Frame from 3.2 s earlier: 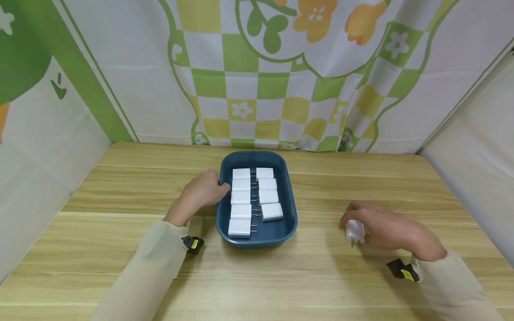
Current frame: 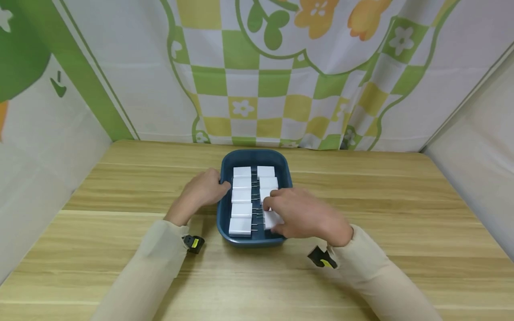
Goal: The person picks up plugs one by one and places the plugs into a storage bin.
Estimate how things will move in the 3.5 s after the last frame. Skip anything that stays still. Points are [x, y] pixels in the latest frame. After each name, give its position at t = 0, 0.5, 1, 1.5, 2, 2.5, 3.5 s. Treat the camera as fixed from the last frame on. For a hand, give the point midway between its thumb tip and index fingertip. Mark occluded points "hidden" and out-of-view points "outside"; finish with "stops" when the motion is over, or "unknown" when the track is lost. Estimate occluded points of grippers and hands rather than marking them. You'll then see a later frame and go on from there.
white plug: [272, 219] [270, 223] [268, 226] [269, 227] [270, 227] [281, 226] [281, 226]
dark blue storage bin: [257, 198] [257, 198] [257, 198] [256, 198] [257, 198] [257, 198] [274, 195]
right hand: [262, 219] [262, 222] [261, 226] [261, 226] [261, 226] [261, 205] [300, 191]

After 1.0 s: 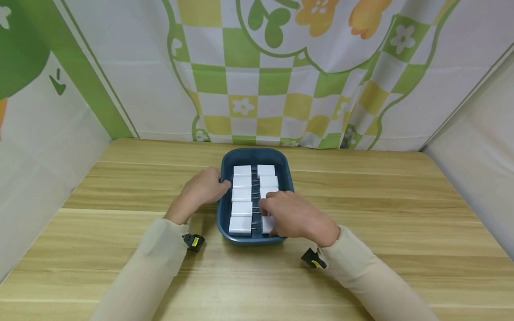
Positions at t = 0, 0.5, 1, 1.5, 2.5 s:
white plug: [269, 225] [270, 226] [271, 226] [282, 224] [282, 224]
dark blue storage bin: [257, 197] [257, 197] [257, 197] [257, 197] [274, 194]
right hand: [262, 225] [261, 225] [261, 225] [261, 204] [300, 190]

